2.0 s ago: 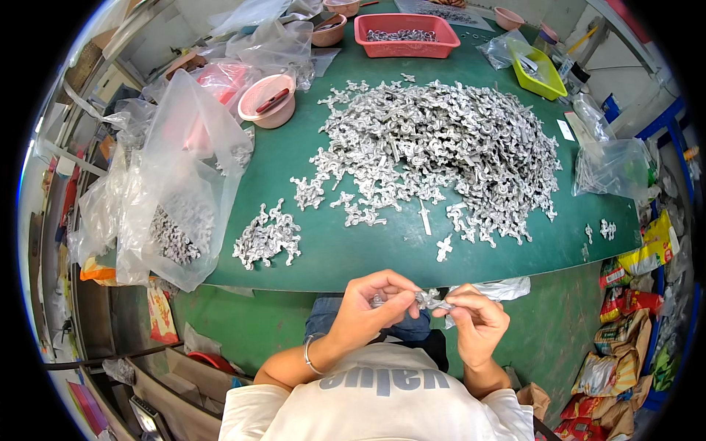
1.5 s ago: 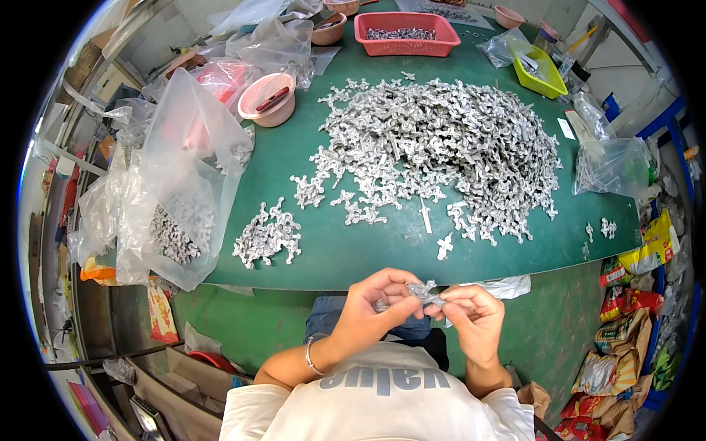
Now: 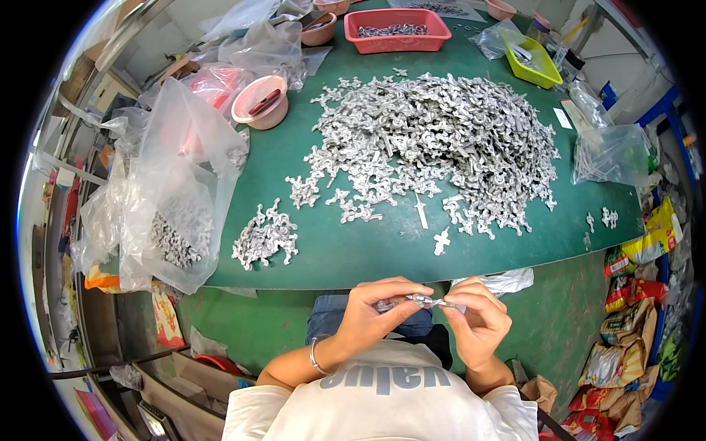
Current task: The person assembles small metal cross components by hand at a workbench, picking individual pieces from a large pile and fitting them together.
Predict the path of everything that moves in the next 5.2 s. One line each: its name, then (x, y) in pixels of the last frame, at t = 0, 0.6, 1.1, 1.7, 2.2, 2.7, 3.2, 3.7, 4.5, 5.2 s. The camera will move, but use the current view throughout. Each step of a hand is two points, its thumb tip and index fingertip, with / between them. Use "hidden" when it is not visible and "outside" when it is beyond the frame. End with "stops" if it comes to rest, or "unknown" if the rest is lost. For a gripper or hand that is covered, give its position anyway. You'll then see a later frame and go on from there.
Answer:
small metal cross: (432, 301) (430, 301) (430, 303) (431, 308) (429, 312) (428, 313) (426, 314) (420, 310) (422, 308) (412, 227)
handful of metal crosses: (385, 305) (383, 310) (380, 312) (380, 315) (378, 314) (378, 316) (377, 318) (370, 313) (372, 311) hidden
left hand: (416, 306)/(428, 290) (413, 310)/(422, 287) (413, 310)/(422, 290) (414, 313)/(420, 296) (410, 311)/(417, 313) (412, 316)/(417, 318) (412, 321)/(415, 318) (402, 306)/(410, 304) (398, 298)/(413, 302) (381, 256)/(389, 249)
right hand: (441, 307)/(448, 298) (444, 308)/(450, 299) (440, 313)/(447, 298) (441, 315)/(449, 298) (441, 309)/(445, 294) (441, 309)/(443, 295) (442, 307)/(442, 297) (436, 317)/(440, 303) (442, 313)/(445, 300) (424, 232)/(424, 226)

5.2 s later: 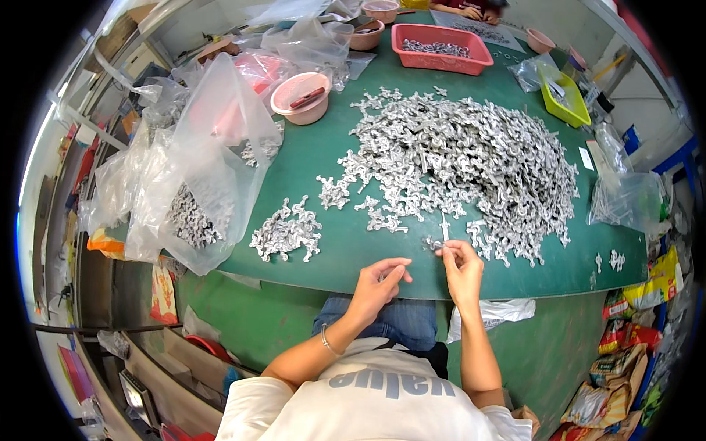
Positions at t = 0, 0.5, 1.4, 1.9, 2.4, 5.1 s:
small metal cross: hidden hidden (396, 292) (392, 312) (390, 316) hidden
handful of metal crosses: hidden hidden (352, 291) (346, 311) (345, 314) hidden
left hand: (403, 268)/(410, 262) (391, 273)/(399, 267) (386, 298)/(389, 274) (384, 318)/(386, 283) (382, 321)/(387, 298) (309, 246)/(309, 230)
right hand: (445, 252)/(446, 245) (419, 217)/(422, 210) (407, 305)/(412, 287) (408, 322)/(410, 308) (404, 331)/(408, 316) (472, 257)/(477, 249)

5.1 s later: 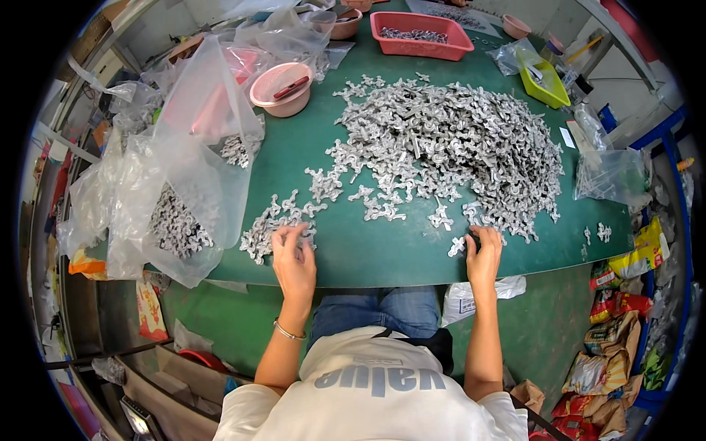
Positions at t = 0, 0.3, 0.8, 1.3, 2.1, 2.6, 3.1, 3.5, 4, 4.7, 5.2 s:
small metal cross: (440, 217) (443, 217) (417, 283) (417, 300) (415, 310) (416, 314) (418, 315) (416, 314) (413, 306) hidden hidden
handful of metal crosses: hidden hidden hidden hidden (364, 309) (364, 312) (366, 313) (366, 313) (367, 308) (416, 311) (438, 312)
left hand: (304, 242)/(304, 225) (338, 249)/(339, 234) (408, 282)/(415, 262) (401, 286)/(414, 293) (405, 315)/(410, 293) (404, 315)/(411, 297) (406, 316)/(414, 298) (405, 316)/(411, 292) (403, 312)/(412, 282) (421, 276)/(426, 252) (364, 223)/(356, 203)
right hand: (470, 238)/(474, 230) (455, 224)/(456, 215) (429, 285)/(429, 276) (432, 297)/(433, 283) (430, 318)/(440, 307) (432, 318)/(445, 309) (431, 323)/(449, 310) (433, 322)/(447, 306) (432, 316)/(444, 300) (426, 253)/(396, 251) (441, 308)/(429, 310)

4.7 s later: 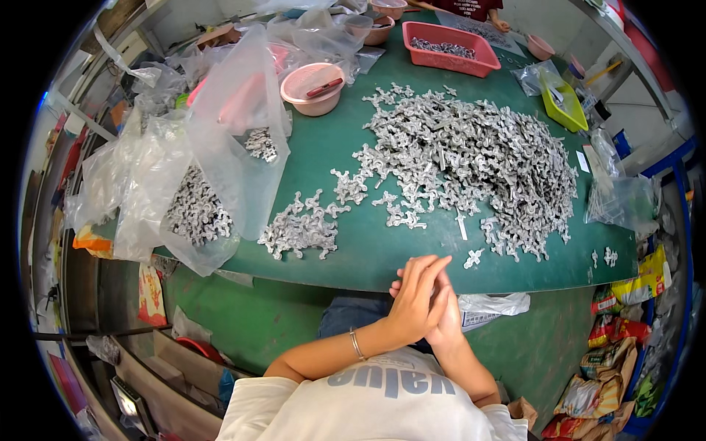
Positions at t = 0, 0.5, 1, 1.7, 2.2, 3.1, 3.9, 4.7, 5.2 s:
handful of metal crosses: (432, 319) (450, 322) hidden hidden hidden hidden hidden hidden hidden
small pile of metal crosses: (300, 228) (300, 228) (300, 228) (300, 228) (300, 228) (300, 228) (276, 222) (283, 214) (283, 214)
left hand: (440, 286)/(448, 262) (384, 229)/(380, 208) (373, 229)/(377, 216) (381, 210)/(384, 186) (475, 149)/(470, 113) (424, 204)/(438, 186) (321, 212)/(321, 199) (374, 241)/(372, 222) (406, 262)/(409, 234)
right hand: (446, 264)/(417, 259) (453, 318)/(441, 320) (497, 274)/(493, 269) (527, 306)/(530, 306) (521, 121)/(537, 108) (447, 188)/(460, 164) (353, 206)/(348, 192) (434, 229)/(437, 219) (450, 236)/(443, 235)

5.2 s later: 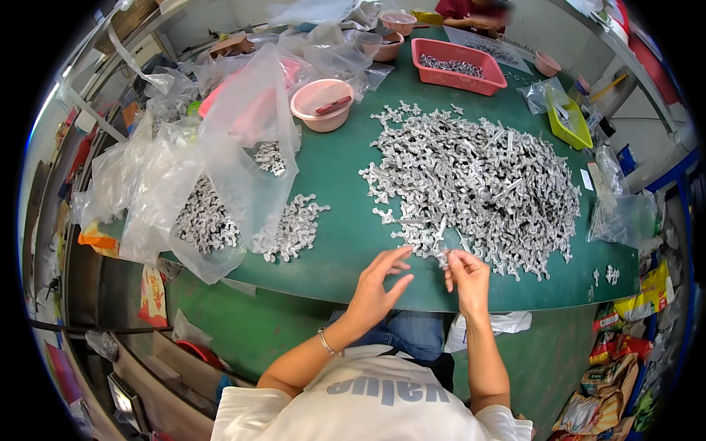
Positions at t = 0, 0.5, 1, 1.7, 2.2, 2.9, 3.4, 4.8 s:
small metal cross: (442, 258) (428, 295) (416, 289) hidden hidden hidden hidden hidden
small metal cross: hidden hidden hidden (440, 263) (433, 288) (441, 313) (340, 230) hidden
left hand: (408, 279)/(412, 252) (413, 298)/(423, 286) (399, 293)/(401, 285) (390, 281)/(395, 263) (420, 290)/(425, 279) (422, 318)/(431, 303) (331, 242)/(331, 237) (415, 306)/(420, 289)
right hand: (451, 255)/(444, 254) (443, 301)/(438, 282) (442, 295)/(436, 286) (445, 271)/(453, 259) (445, 292)/(439, 281) (449, 320)/(453, 305) (461, 273)/(459, 267) (449, 303)/(445, 293)

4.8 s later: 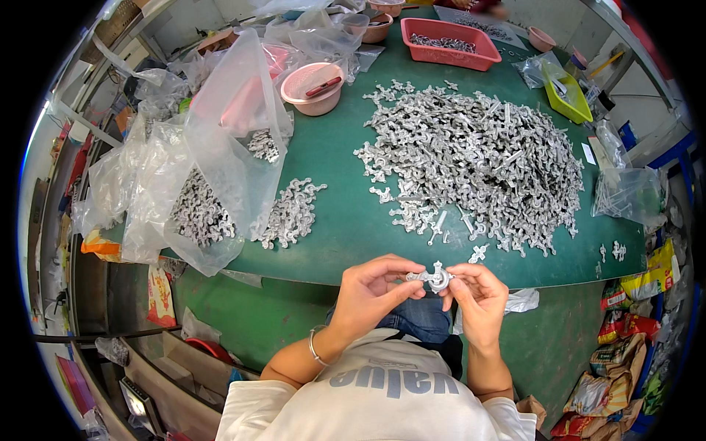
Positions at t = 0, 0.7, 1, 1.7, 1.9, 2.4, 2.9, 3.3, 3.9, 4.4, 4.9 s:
small metal cross: (434, 278) (437, 290) (439, 290) (439, 290) (438, 290) (437, 293) (437, 299) (437, 304) (435, 319) stops
left hand: (416, 285)/(421, 267) (415, 290)/(420, 293) (411, 291)/(420, 297) (408, 287)/(421, 296) (407, 286)/(420, 295) (405, 288)/(418, 302) (405, 296)/(416, 310) (407, 308)/(418, 310) (429, 348)/(425, 342) stops
right hand: (452, 281)/(447, 270) (456, 288)/(450, 290) (459, 288)/(451, 289) (462, 289)/(451, 289) (460, 288)/(451, 289) (462, 290)/(450, 292) (464, 294)/(450, 298) (464, 296)/(450, 299) (454, 309)/(445, 307) (448, 315)/(441, 311) (447, 317)/(442, 313)

